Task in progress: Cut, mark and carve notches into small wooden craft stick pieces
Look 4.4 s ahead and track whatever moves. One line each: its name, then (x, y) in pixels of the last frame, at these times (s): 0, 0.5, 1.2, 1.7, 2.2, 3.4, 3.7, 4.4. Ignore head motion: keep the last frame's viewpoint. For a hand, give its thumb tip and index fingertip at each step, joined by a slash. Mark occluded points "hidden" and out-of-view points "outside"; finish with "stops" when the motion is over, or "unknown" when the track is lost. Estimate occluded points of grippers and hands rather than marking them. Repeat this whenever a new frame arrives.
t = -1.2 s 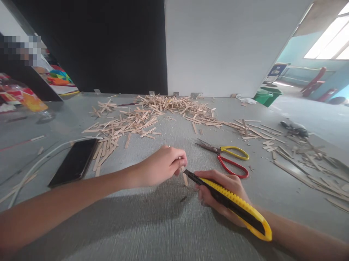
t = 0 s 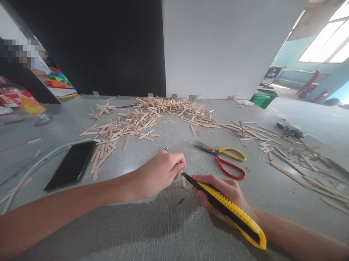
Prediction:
yellow utility knife: (226, 208) (227, 208) (230, 224) (231, 225) (232, 224) (235, 216) (236, 211) (220, 204)
left hand: (184, 164)/(178, 176) (184, 163)/(178, 176) (181, 175)/(180, 185) (182, 175)/(181, 184) (186, 175)/(183, 184) (188, 176)/(185, 168) (202, 184)/(192, 189) (149, 121)/(156, 114)
right hand: (199, 197)/(193, 183) (200, 194)/(193, 183) (202, 205)/(193, 191) (204, 203)/(193, 192) (204, 201)/(193, 193) (204, 197)/(200, 186) (203, 194)/(200, 186) (199, 185)/(193, 179)

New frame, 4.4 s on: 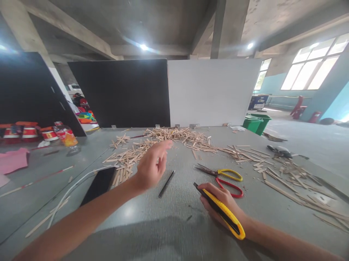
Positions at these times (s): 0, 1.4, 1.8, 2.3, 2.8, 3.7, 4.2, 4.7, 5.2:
yellow utility knife: (221, 211) (213, 213) (213, 217) (212, 216) (212, 216) (212, 216) (212, 218) (212, 217) (190, 217)
short wooden craft stick piece: (195, 154) (195, 154) (185, 159) (177, 163) (168, 168) (168, 169) (169, 168) (171, 170) (173, 173)
left hand: (168, 149)/(171, 144) (168, 252)/(185, 254) (193, 159)/(194, 154) (176, 166)/(176, 162) (168, 171)/(168, 167) stops
right hand: (204, 197)/(199, 192) (200, 201)/(192, 191) (201, 201)/(192, 192) (201, 203)/(192, 192) (203, 205)/(192, 190) (201, 203)/(192, 191) (201, 205)/(191, 194) (204, 203)/(191, 190) (204, 205)/(190, 200)

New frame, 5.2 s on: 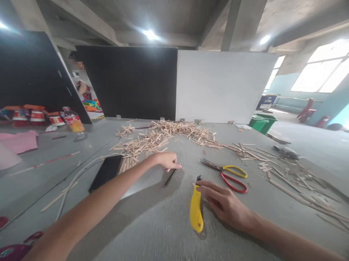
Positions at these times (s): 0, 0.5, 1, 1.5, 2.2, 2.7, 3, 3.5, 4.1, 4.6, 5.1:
yellow utility knife: (196, 207) (198, 207) (196, 192) (189, 164) (194, 166) (193, 165) (192, 161) stops
black pen: (170, 177) (172, 176) (170, 169) stops
wooden craft stick piece: (194, 188) (194, 188) (194, 188) (194, 188) (209, 186) (198, 188) (200, 180) stops
left hand: (178, 171)/(177, 169) (177, 174)/(176, 172) (175, 168)/(175, 164) (199, 185)/(198, 181) (205, 189)/(205, 184) (165, 151)/(164, 146) (166, 154)/(165, 150) (166, 160)/(167, 158) (159, 148)/(159, 144) (161, 151)/(162, 147) (159, 152)/(159, 149)
right hand: (210, 197)/(196, 191) (207, 221)/(194, 218) (204, 200)/(195, 190) (211, 192)/(201, 171) (209, 190)/(198, 182) (209, 190)/(196, 179) (209, 188)/(201, 173) stops

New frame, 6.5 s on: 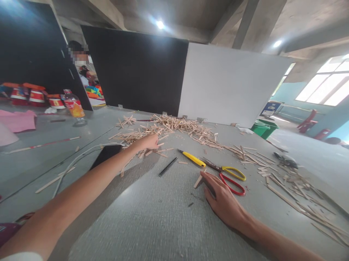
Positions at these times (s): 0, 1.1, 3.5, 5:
black pen: (168, 167) (168, 167) (168, 167) (220, 198)
thin wooden craft stick: hidden (172, 136) (168, 150) (200, 197)
right hand: (206, 187)/(200, 173) (209, 184)/(205, 171) (203, 182)/(201, 180) (210, 179)/(205, 177)

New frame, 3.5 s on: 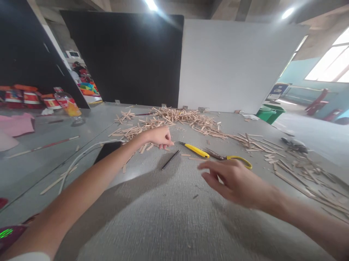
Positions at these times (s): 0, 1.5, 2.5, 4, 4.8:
black pen: (170, 159) (225, 190) (226, 190) hidden (194, 175)
thin wooden craft stick: (168, 144) (204, 189) (201, 183) (213, 121) (214, 112)
left hand: (173, 145)/(171, 144) (192, 186)/(193, 191) (183, 189)/(188, 191) (217, 124)/(215, 126) (218, 119)/(215, 121)
right hand: (207, 175)/(204, 172) (214, 170)/(208, 169) (214, 172)/(206, 172) (183, 140)/(175, 144) (151, 197)/(145, 183)

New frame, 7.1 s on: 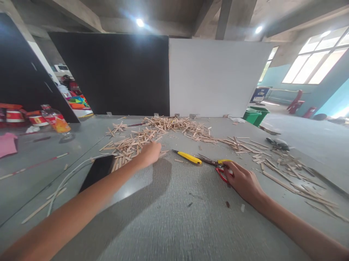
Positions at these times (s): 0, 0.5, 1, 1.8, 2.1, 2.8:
yellow utility knife: (188, 157) (179, 149) (174, 145) stops

